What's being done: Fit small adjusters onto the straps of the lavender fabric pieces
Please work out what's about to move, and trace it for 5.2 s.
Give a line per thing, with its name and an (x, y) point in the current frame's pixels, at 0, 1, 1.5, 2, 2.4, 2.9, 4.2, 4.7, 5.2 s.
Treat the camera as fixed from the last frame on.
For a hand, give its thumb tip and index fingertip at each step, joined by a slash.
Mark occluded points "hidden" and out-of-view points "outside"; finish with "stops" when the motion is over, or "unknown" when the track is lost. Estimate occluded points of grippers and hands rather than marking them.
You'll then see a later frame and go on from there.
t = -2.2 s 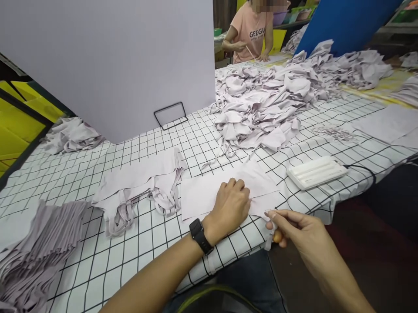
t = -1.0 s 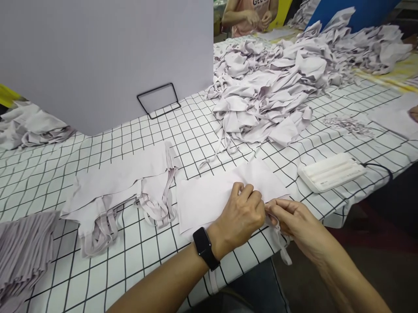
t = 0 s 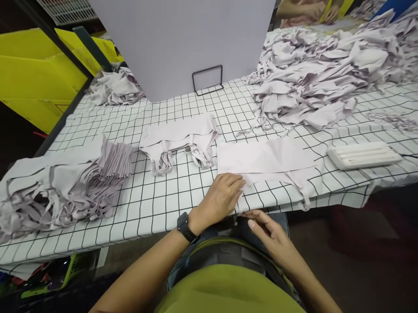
lavender fabric piece with straps: (265, 161) (262, 167) (265, 169) (267, 171) (267, 172) (268, 167) stops
small orange-handled tool: hidden hidden (308, 283) outside outside (317, 298) hidden hidden hidden
left hand: (243, 191)/(247, 184) (246, 195)/(244, 185) (261, 232)/(264, 236) (289, 253)/(298, 260) (289, 252)/(295, 257) (288, 237)/(290, 243) (283, 234)/(282, 232) (270, 246)/(275, 243) (277, 250)/(281, 249)
right hand: (246, 221)/(242, 222) outside/(311, 307) (305, 267)/(288, 252) outside (316, 302)/(322, 307) (312, 275)/(303, 271) (309, 268)/(306, 261) (316, 310)/(308, 307) (317, 307)/(308, 303)

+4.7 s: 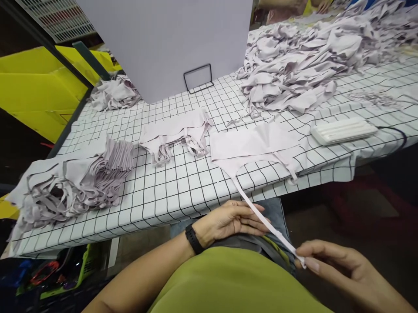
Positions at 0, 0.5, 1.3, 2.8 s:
left hand: (259, 214)/(265, 213) (264, 214)/(269, 215) (264, 183)/(273, 189) (264, 208)/(263, 192)
right hand: (296, 255)/(294, 260) (296, 252)/(293, 256) (296, 217)/(291, 216) (285, 189)/(281, 185)

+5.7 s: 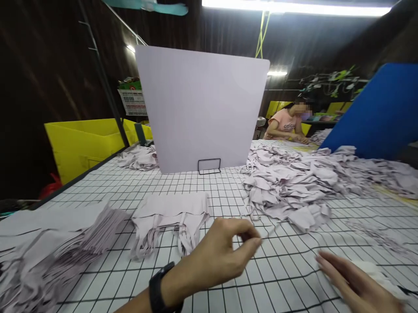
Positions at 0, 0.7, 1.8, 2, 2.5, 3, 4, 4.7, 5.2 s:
lavender fabric piece with straps: hidden (260, 182) (258, 264) (250, 276) (259, 287) (261, 275) (249, 290) (249, 265) outside
left hand: (261, 241)/(264, 255) (240, 204)/(242, 203) (251, 213)/(246, 216) (234, 228)/(233, 220) (248, 305)/(245, 306) (230, 290)/(235, 274) (215, 310)/(210, 297) (197, 223)/(205, 230) (228, 240)/(240, 243)
right hand: (321, 258)/(316, 254) (270, 160)/(271, 169) (273, 215)/(277, 225) (271, 228)/(272, 224) (256, 248)/(250, 246) (285, 220)/(277, 215) unknown

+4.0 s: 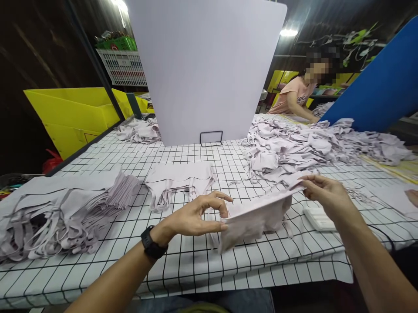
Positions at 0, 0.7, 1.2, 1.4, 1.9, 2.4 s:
lavender fabric piece with straps: (256, 217) (253, 207) (238, 243) (249, 214) (264, 195) (272, 199)
left hand: (229, 232)/(224, 226) (208, 181)/(215, 187) (239, 188)/(250, 189) (251, 223)/(244, 192) (202, 189)/(214, 195) (211, 186)/(199, 192)

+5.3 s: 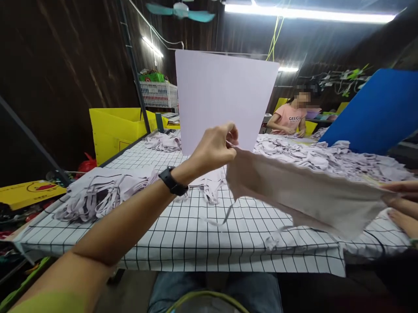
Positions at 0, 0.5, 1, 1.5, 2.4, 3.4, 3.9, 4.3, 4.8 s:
lavender fabric piece with straps: (304, 193) (327, 213) (289, 262) (255, 217) (246, 212) (251, 211) (253, 207) (248, 211) (251, 212)
small orange-handled tool: hidden hidden hidden hidden hidden (319, 282) (294, 248) (289, 241) (283, 233)
left hand: (227, 156)/(238, 148) (235, 169)/(249, 168) (222, 215)/(229, 213) (224, 196)/(230, 195) (286, 234)/(293, 230) (279, 228)/(287, 226) (284, 234)/(285, 232) (274, 233)/(274, 233) (262, 220)/(262, 223)

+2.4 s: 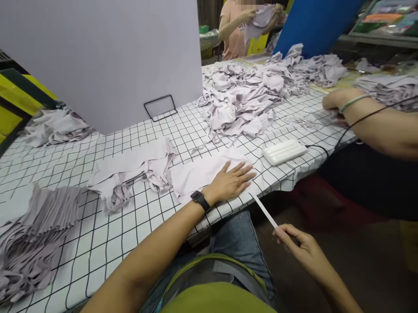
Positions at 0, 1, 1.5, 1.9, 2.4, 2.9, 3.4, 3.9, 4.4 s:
small orange-handled tool: hidden (284, 229) (259, 204) (253, 197) (246, 189) (241, 183) stops
left hand: (250, 184)/(256, 174) (242, 183)/(250, 175) (247, 193)/(248, 191) (238, 191)/(238, 192) (225, 178)/(226, 182) (229, 174)/(231, 180) (231, 170)/(231, 178) stops
right hand: (273, 228)/(273, 239) (297, 236)/(282, 222) (247, 191)/(243, 196) unknown

